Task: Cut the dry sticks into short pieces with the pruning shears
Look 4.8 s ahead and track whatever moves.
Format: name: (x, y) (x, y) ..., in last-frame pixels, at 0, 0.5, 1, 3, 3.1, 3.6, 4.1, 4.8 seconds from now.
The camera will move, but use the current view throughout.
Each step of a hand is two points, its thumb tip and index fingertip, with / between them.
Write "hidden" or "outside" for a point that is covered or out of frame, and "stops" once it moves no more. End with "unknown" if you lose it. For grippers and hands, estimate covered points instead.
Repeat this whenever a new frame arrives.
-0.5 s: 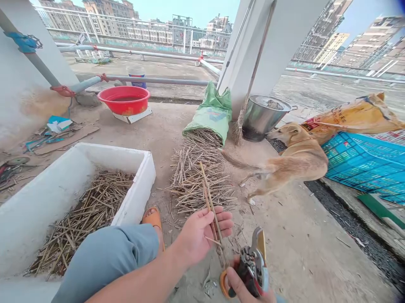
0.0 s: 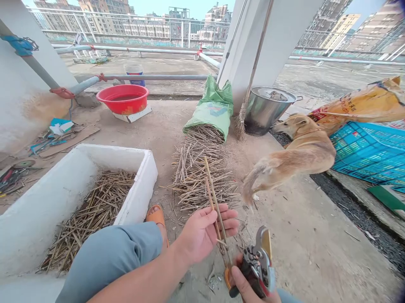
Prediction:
pruning shears: hidden (250, 265) (246, 266) (208, 250) (209, 243) (213, 236) (224, 244) (244, 258)
small bunch of dry sticks: (216, 210) (217, 215) (214, 218) (190, 207) (191, 208) (189, 205) (209, 216) (210, 218)
left hand: (218, 211)/(227, 208) (219, 211)/(225, 208) (217, 212)/(221, 210) (188, 201)/(187, 198) (189, 202)/(188, 199) (188, 201)/(188, 199) (212, 204)/(215, 204) (217, 207)/(218, 208)

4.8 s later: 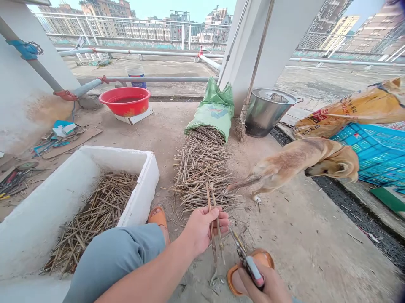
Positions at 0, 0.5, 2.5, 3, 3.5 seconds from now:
pruning shears: (247, 261) (253, 237) hidden (257, 194) (212, 186)
small bunch of dry sticks: (214, 221) (227, 226) hidden hidden hidden
small bunch of dry sticks: hidden hidden (179, 184) (194, 214) hidden
left hand: (220, 209)/(221, 210) (243, 232)/(240, 241) (188, 187)/(192, 185) (196, 202)/(198, 199) unknown
right hand: (237, 267)/(244, 283) (258, 249)/(238, 246) unknown

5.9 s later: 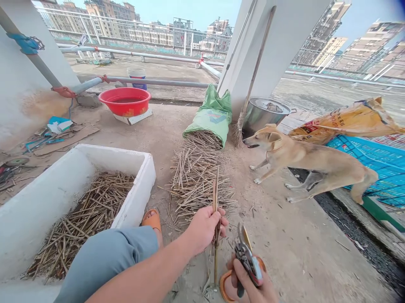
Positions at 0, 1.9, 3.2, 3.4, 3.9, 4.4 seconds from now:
pruning shears: (246, 257) (208, 247) (243, 261) (240, 262) (236, 263) (234, 261)
small bunch of dry sticks: (216, 221) (197, 208) (214, 221) (214, 221) (216, 207) (218, 210)
left hand: (221, 211)/(224, 214) (188, 199)/(189, 197) (223, 215)/(225, 217) (222, 214)/(224, 216) (222, 201)/(222, 202) (224, 215)/(230, 216)
right hand: (235, 257)/(231, 260) (197, 249)/(193, 253) (235, 266)/(244, 280) unknown

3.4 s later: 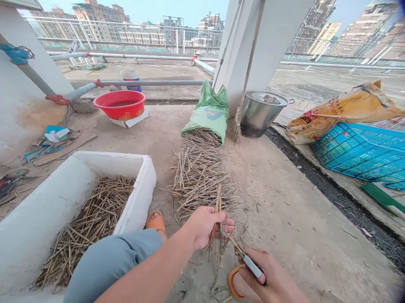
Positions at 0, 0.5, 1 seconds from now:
small bunch of dry sticks: (218, 221) (218, 206) (220, 209)
left hand: (225, 212)/(227, 215) (223, 200)/(224, 200) (227, 214)/(233, 215)

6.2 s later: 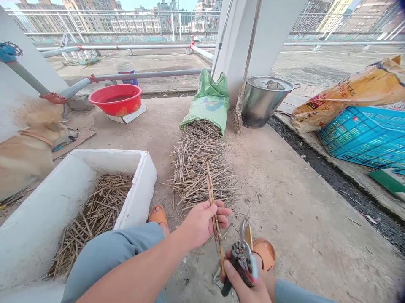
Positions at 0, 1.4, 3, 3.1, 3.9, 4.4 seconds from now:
pruning shears: (242, 257) (208, 242) hidden (248, 252) (242, 252) (234, 239)
small bunch of dry sticks: (215, 219) (194, 200) (214, 217) (212, 213) (213, 198) (211, 201)
left hand: (218, 205)/(222, 204) (190, 191)/(188, 189) (223, 206)/(227, 209) (219, 202)/(223, 204) (220, 198)/(222, 200) (221, 207)/(224, 205)
right hand: (229, 255)/(226, 254) (198, 242)/(195, 248) unknown

